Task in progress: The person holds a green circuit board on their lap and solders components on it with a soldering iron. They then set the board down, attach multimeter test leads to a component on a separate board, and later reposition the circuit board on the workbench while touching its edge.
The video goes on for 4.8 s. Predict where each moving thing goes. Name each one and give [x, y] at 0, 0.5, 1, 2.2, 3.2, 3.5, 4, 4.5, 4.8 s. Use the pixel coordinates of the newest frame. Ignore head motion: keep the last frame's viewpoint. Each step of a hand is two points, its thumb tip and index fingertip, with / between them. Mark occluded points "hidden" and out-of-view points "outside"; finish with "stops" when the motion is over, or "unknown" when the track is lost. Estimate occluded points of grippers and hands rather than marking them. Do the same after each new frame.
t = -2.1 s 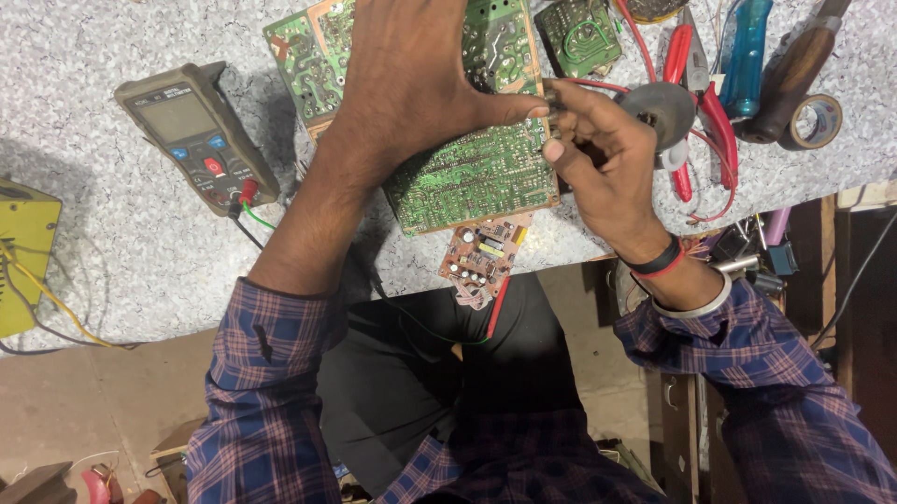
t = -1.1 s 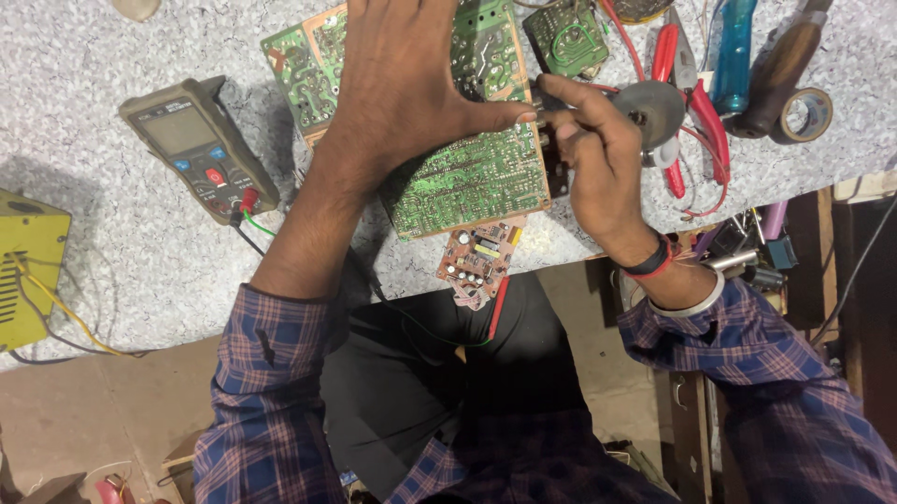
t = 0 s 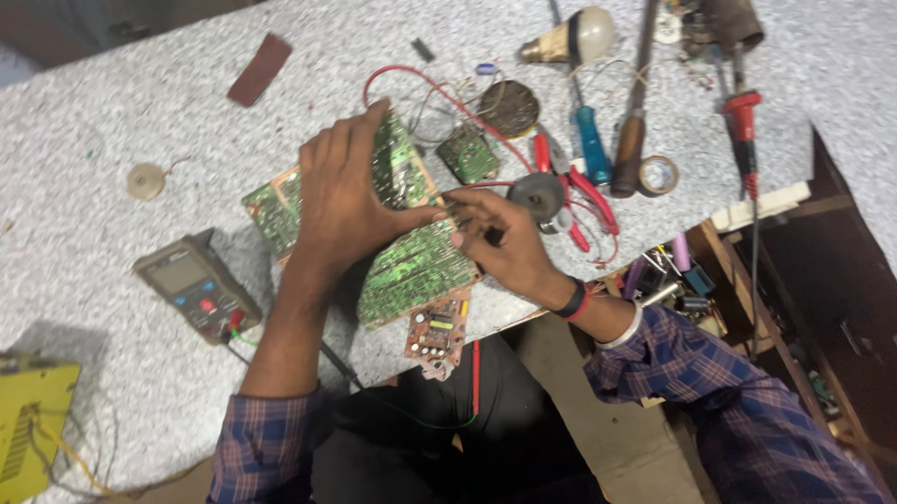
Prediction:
large green circuit board: [376, 221] [357, 227] [351, 226] [380, 221] stops
left hand: [444, 219]/[382, 98] [418, 221]/[365, 109] [401, 227]/[354, 110] [427, 213]/[382, 111] [429, 206]/[388, 112] stops
right hand: [454, 239]/[450, 196] [434, 246]/[433, 200] [421, 247]/[421, 200] [466, 233]/[462, 187] [468, 231]/[466, 187] [467, 229]/[465, 185] [467, 227]/[466, 186] [470, 230]/[465, 183] [470, 230]/[459, 181]

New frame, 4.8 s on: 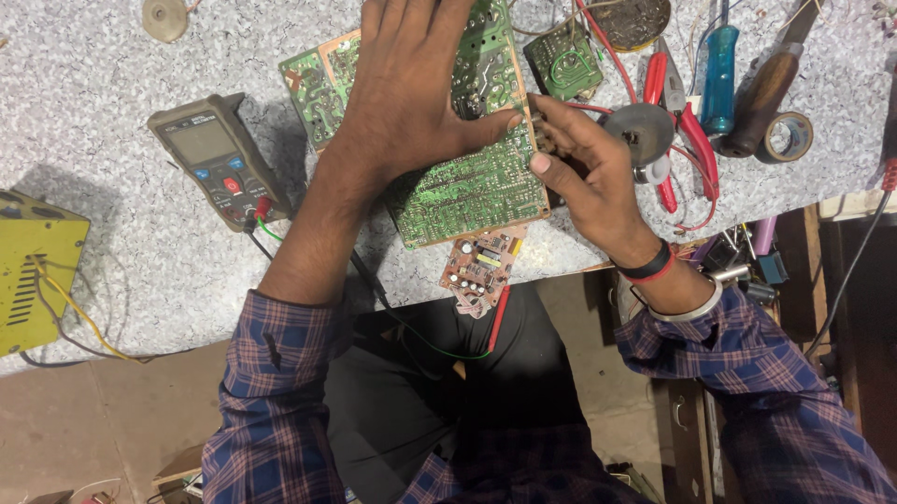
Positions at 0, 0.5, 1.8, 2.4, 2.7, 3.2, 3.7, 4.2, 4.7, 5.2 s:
large green circuit board: [433, 123] [433, 124] [456, 134] [455, 134] [455, 133] [454, 133] [455, 133] [452, 131] stops
left hand: [498, 121]/outside [497, 124]/outside [532, 128]/[500, 7] [527, 129]/[499, 4] [527, 132]/[502, 3] [529, 128]/[494, 6] [528, 125]/[494, 9] [523, 126]/[492, 3] [524, 127]/[486, 1] [527, 127]/outside
right hand: [533, 162]/[533, 99] [535, 163]/[536, 103] [553, 134]/[549, 123] [548, 135]/[546, 123] [549, 136]/[547, 121] [551, 135]/[546, 120] [551, 130]/[547, 118] [547, 129]/[543, 115] [579, 131]/[551, 97] [575, 129]/[543, 104]

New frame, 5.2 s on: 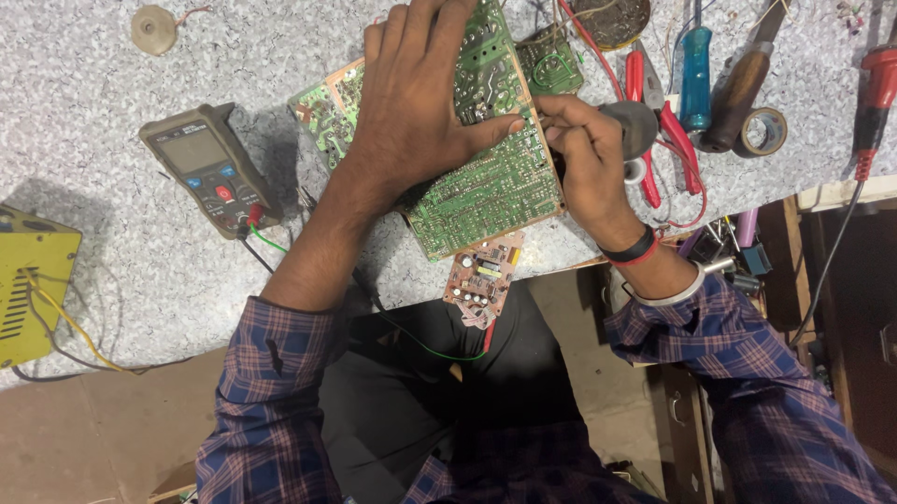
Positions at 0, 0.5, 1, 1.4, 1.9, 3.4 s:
large green circuit board: [435, 136] [439, 134] [426, 116] [414, 98] [414, 102] [391, 111]
small brown circuit board: [481, 277] [481, 277] [481, 277] [482, 270] [495, 202] hidden
left hand: [513, 130]/outside [505, 123]/outside [482, 96]/outside [466, 70]/outside [475, 77]/outside [642, 212]/[626, 187]
right hand: [560, 130]/[528, 107] [548, 127]/[531, 98] [554, 115]/[538, 79] [482, 272]/[478, 245] [516, 169]/[529, 171] [547, 185]/[541, 158]

